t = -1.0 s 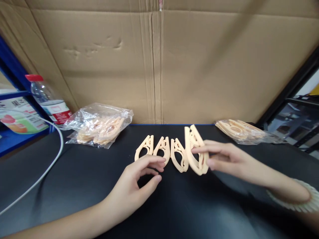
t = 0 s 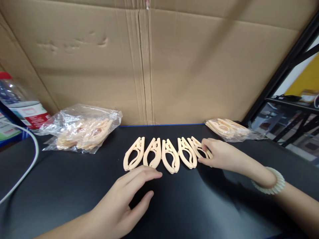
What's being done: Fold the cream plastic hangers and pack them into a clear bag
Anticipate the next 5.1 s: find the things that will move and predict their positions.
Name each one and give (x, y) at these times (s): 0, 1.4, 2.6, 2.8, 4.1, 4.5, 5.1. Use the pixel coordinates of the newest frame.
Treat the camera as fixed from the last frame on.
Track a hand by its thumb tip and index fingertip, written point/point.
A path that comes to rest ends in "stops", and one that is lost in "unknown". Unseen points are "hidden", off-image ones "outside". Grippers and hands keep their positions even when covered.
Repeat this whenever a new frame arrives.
cream folding hanger: (201, 150) (195, 142) (189, 136) stops
cream folding hanger: (187, 153) (180, 139) (175, 134) stops
cream folding hanger: (170, 156) (166, 144) (163, 137) stops
cream folding hanger: (153, 153) (151, 142) (150, 134) stops
cream folding hanger: (134, 154) (135, 143) (135, 135) stops
clear plastic bag: (84, 120) (84, 120) (84, 120) (84, 120) (84, 120) (84, 120) (90, 123)
left hand: (149, 190)/(164, 178) (162, 177)/(161, 154) (136, 165)/(143, 166) (135, 164)/(143, 165) (133, 159)/(139, 156) (126, 154)/(134, 146) (114, 145)/(124, 131)
right hand: (202, 157)/(206, 153) (168, 167)/(166, 147) (168, 166)/(159, 164) (171, 173)/(160, 167) unknown

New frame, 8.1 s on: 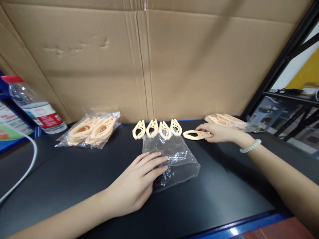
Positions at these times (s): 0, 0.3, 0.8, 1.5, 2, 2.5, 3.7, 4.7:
cream folding hanger: (196, 135) (197, 129) (185, 180) (174, 152) (176, 150) (172, 144) (171, 151) (171, 151)
cream folding hanger: (176, 128) (176, 128) (176, 128) (176, 128) (176, 128) (176, 128) (198, 139) (158, 157)
clear plastic bag: (169, 159) (167, 160) (163, 160) (164, 162) (164, 164) (164, 166) (162, 177) (151, 180)
left hand: (148, 179)/(170, 171) (146, 180)/(170, 167) (145, 181)/(170, 166) (148, 182)/(172, 164) (147, 187)/(174, 169) (149, 186)/(175, 170) (150, 190)/(172, 176) (148, 192)/(172, 172)
right hand: (208, 138)/(196, 134) (206, 128)/(203, 132) (201, 181)/(195, 184) (178, 174)/(175, 171) (178, 169)/(167, 159) (179, 163)/(177, 165) (212, 141)/(206, 142) (165, 188)/(160, 181)

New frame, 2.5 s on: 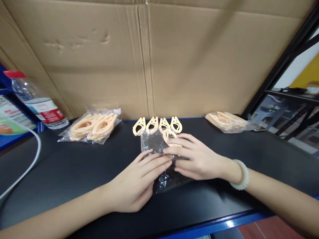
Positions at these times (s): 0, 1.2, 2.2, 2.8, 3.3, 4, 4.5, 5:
cream folding hanger: (171, 140) (171, 147) stops
cream folding hanger: (176, 125) (198, 136) (158, 153) (152, 146) (155, 148) stops
cream folding hanger: (164, 126) (164, 126) (164, 126) (164, 126) (164, 126) (179, 129) (204, 142) (202, 201)
left hand: (149, 179)/(174, 165) (150, 184)/(172, 171) (148, 185)/(172, 167) (149, 185)/(172, 168) (150, 187)/(174, 171) (152, 191)/(170, 185) (152, 185)/(171, 180) (150, 181)/(171, 165)
right hand: (179, 159)/(176, 160) (212, 138)/(206, 139) (164, 182)/(160, 175) (159, 174)/(147, 167) (179, 128)/(168, 127) (190, 127)/(184, 128) (221, 147)/(214, 143) outside/(228, 223)

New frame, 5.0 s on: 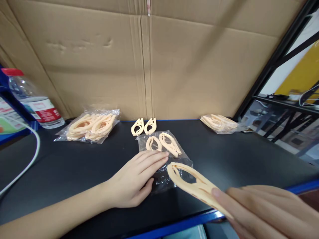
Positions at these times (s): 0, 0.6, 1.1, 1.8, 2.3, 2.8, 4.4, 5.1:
cream folding hanger: (197, 187) (168, 144) stops
cream folding hanger: (150, 126) (150, 126) (150, 126) (149, 128) (161, 124) hidden (150, 146) (150, 146)
cream folding hanger: (138, 127) (138, 127) (138, 127) (138, 127) (138, 127) (138, 127) (148, 128) (185, 178)
left hand: (149, 177)/(170, 161) (149, 177)/(170, 159) (150, 180)/(172, 165) (151, 183)/(171, 171) (150, 182)/(170, 170) (149, 176)/(168, 159) (149, 181)/(166, 173) (149, 174)/(168, 161)
right hand: (252, 222)/(218, 203) (171, 161)/(170, 160) (173, 165)/(177, 166) (154, 124)/(146, 124) (173, 125)/(167, 124) unknown

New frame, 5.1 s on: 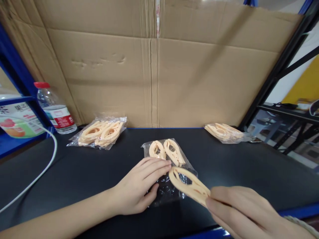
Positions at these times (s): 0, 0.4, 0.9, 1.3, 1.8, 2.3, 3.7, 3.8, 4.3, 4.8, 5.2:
cream folding hanger: (174, 152) (174, 152) (174, 152) (174, 152) (174, 152) (174, 152) (176, 146) (175, 149) (128, 142) (110, 124) (110, 127)
cream folding hanger: (192, 187) (158, 153) (159, 155) (159, 155) (159, 155) (159, 155) (156, 150) (154, 153) (105, 145) (92, 124) (92, 127)
clear plastic bag: (170, 169) (166, 169) (171, 168) (170, 166) (167, 155) (167, 156) (166, 148) (163, 148) (116, 144) (101, 125) (101, 128)
left hand: (155, 182)/(175, 169) (154, 182)/(173, 165) (147, 181)/(167, 180) (150, 183)/(157, 186) (151, 166)/(151, 166) (148, 165)/(152, 163) (142, 148)/(142, 155) (137, 136)/(139, 145) unknown
right hand: (231, 224)/(204, 210) (172, 173)/(171, 172) (197, 150)/(189, 144) (194, 169)/(193, 172) (190, 154)/(194, 159) (190, 153)/(187, 156) (190, 140)/(187, 146) (185, 129)/(184, 138) (131, 121)/(131, 125) (114, 112)/(116, 114) (122, 118)/(124, 119)

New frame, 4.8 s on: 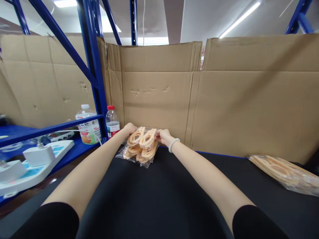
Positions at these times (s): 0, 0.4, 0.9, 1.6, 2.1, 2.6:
right hand: (153, 129)/(154, 130) (158, 134)/(159, 136) (197, 166)/(195, 170) (224, 201)/(213, 193) (228, 202)/(213, 195) (227, 205)/(212, 196)

